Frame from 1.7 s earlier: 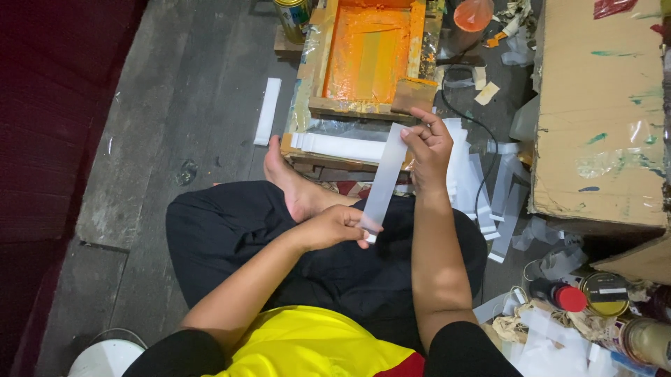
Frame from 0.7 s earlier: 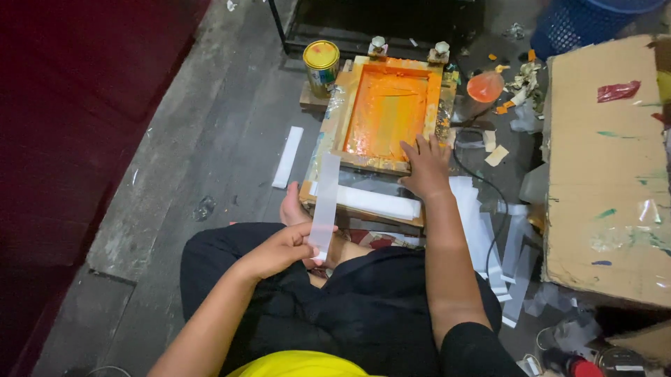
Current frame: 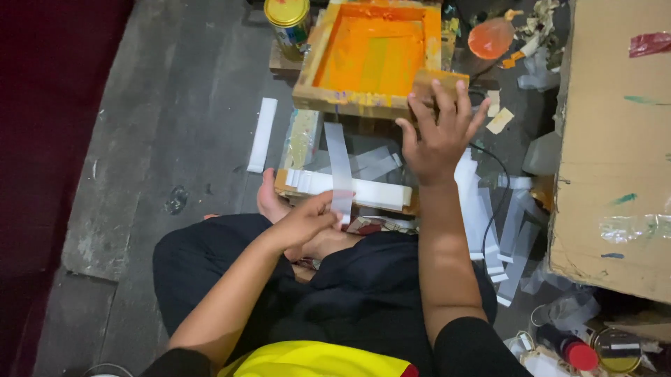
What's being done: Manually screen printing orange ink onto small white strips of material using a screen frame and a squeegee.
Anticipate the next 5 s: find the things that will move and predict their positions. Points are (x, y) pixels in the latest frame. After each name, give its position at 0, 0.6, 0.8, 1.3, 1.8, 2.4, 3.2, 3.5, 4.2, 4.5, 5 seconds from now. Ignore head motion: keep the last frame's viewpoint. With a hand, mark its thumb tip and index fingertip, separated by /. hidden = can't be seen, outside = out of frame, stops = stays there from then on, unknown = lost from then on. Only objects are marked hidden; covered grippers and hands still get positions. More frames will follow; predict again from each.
translucent white strip: (340, 173) (360, 131) (360, 130) (363, 130) (369, 130) (369, 137) hidden hidden hidden hidden hidden
wooden screen frame with orange ink: (372, 52) (375, 50) (377, 51) (378, 54) (381, 55) (379, 65) (373, 76) stops
wooden squeegee: (440, 87) (441, 84) (443, 82) (441, 85) (443, 89) (438, 101) (419, 130) (410, 132) (408, 141) (408, 138) (373, 74)
left hand: (332, 215)/(349, 194) (350, 162)/(339, 144) (373, 184)/(364, 157) (377, 173)/(363, 147) (377, 173)/(365, 144) (328, 164)/(323, 147) (332, 141)/(310, 104) (327, 144)/(305, 104) stops
right hand: (394, 115)/(408, 96) (398, 109)/(415, 84) (400, 108)/(416, 85) (400, 112)/(416, 87) (403, 116)/(418, 91) (395, 132)/(414, 97) (392, 159)/(392, 113) (387, 159)/(403, 102) (406, 161)/(398, 121) (406, 151)/(399, 125) (368, 78)/(370, 73)

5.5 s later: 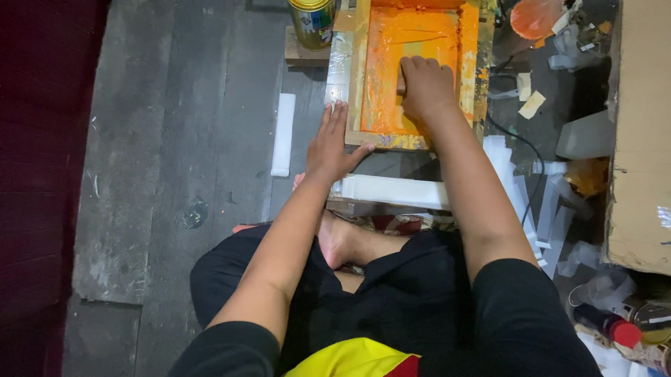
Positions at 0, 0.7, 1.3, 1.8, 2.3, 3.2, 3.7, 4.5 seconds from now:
wooden squeegee: (412, 82) (412, 123) (415, 73) (415, 104) (418, 96) (416, 114) (411, 81) (416, 68)
right hand: (414, 98)/(407, 69) (416, 134)/(410, 128) (414, 77)/(414, 78) (420, 123)/(419, 113) (429, 102)/(423, 90) (422, 116)/(420, 116) (415, 89)/(410, 75) (424, 72)/(419, 65)

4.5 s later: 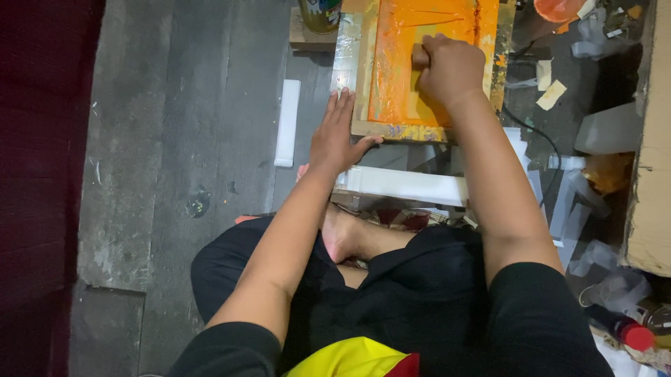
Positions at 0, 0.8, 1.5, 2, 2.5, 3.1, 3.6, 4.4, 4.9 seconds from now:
wooden squeegee: (426, 57) (423, 83) (419, 100) (425, 62) (416, 69) (422, 114) (421, 82) (415, 122) (413, 121)
right hand: (434, 62)/(429, 54) (434, 89)/(431, 82) (424, 118)/(413, 94) (432, 78)/(423, 63) (420, 90)/(413, 55) (421, 128)/(426, 122) (423, 101)/(422, 65) (414, 136)/(415, 108) (412, 136)/(416, 107)

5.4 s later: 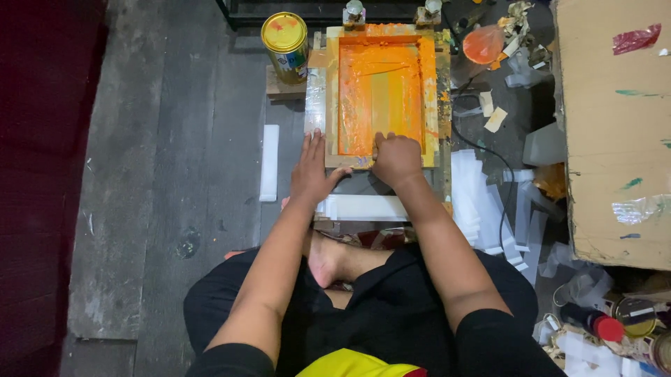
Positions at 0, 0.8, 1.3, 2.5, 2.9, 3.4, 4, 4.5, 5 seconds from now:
wooden squeegee: (381, 150) (387, 91) (382, 133) (438, 158) (433, 146) (430, 148) (428, 149) stops
right hand: (377, 158)/(380, 137) (386, 99)/(392, 95) (383, 146)/(383, 124) (446, 174)/(431, 149) (436, 156)/(421, 126) (424, 161)/(418, 131) (422, 156)/(414, 134) (416, 169)/(415, 135) (414, 171)/(414, 134)

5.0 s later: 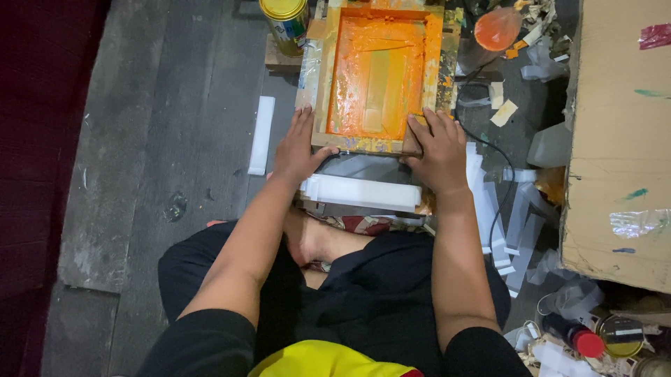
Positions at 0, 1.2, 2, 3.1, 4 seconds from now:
wooden screen frame with orange ink: (377, 75) (378, 75) (378, 69) (384, 48) (381, 63)
wooden squeegee: (418, 134) (420, 134) (432, 119) (447, 90) (436, 114)
left hand: (339, 149)/(314, 112) (342, 152)/(315, 110) (340, 151)/(310, 108) (368, 155)/(372, 127) (321, 194)/(319, 192)
right hand: (405, 159)/(408, 119) (402, 152)/(408, 123) (402, 141)/(415, 122) (410, 116)/(472, 88) (405, 142)/(447, 91)

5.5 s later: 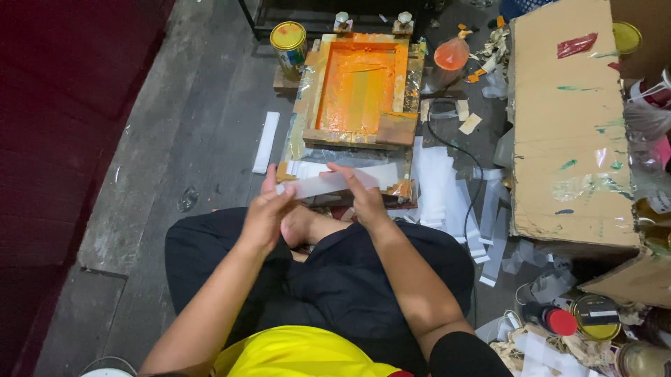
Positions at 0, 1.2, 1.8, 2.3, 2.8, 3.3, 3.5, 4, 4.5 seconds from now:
translucent white strip: (338, 181) (311, 194) (332, 177) (349, 166) (343, 156) (343, 158) (343, 160) (354, 170) (374, 192)
left hand: (289, 186)/(295, 183) (340, 179)/(348, 149) (285, 169)/(300, 147) (299, 172)/(298, 169) (285, 167)/(290, 159) (285, 165)/(284, 157) (291, 168)/(286, 160) (303, 171)/(298, 164) (328, 187)/(322, 178)
right hand: (345, 172)/(329, 164) (350, 184)/(357, 183) (387, 166)/(396, 169) (406, 154)/(412, 159) (397, 147)/(400, 143) (403, 153)/(401, 151) (401, 159)/(400, 155) (363, 174)/(351, 142) (341, 178)/(325, 170)

